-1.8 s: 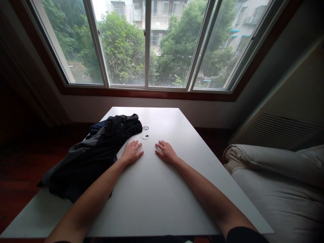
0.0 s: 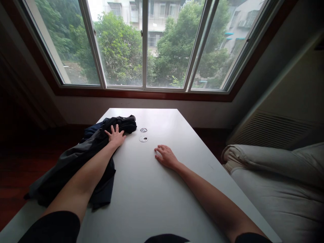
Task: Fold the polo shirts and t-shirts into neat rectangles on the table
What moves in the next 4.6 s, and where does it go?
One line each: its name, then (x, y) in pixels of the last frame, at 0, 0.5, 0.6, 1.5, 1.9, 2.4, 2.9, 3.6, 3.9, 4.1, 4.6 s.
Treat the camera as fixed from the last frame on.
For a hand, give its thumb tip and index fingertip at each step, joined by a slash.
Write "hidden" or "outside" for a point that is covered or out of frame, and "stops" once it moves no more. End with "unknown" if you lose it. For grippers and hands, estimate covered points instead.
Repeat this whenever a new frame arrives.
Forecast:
black polo shirt: (94, 154) (89, 152) (89, 152) (90, 160) stops
left hand: (126, 136)/(124, 133) (123, 135)/(121, 131) (128, 135)/(127, 131) (145, 158)/(143, 146) (146, 157)/(143, 147) (146, 158)/(146, 149) (147, 161)/(146, 149) (148, 161)/(146, 149) unknown

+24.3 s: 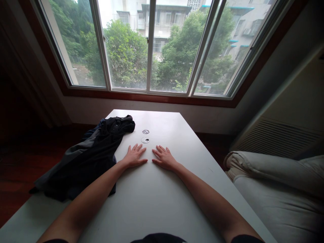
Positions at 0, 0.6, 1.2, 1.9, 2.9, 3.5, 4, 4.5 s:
black polo shirt: (93, 159) (93, 158) (106, 154) (152, 176) (152, 173) (151, 171) (150, 169) (145, 167)
left hand: (148, 160)/(146, 149) (119, 141)/(116, 136) (142, 145)/(141, 143) (147, 155)/(148, 146) (150, 158)/(153, 150) (138, 150)/(137, 148) (132, 148)/(134, 147) unknown

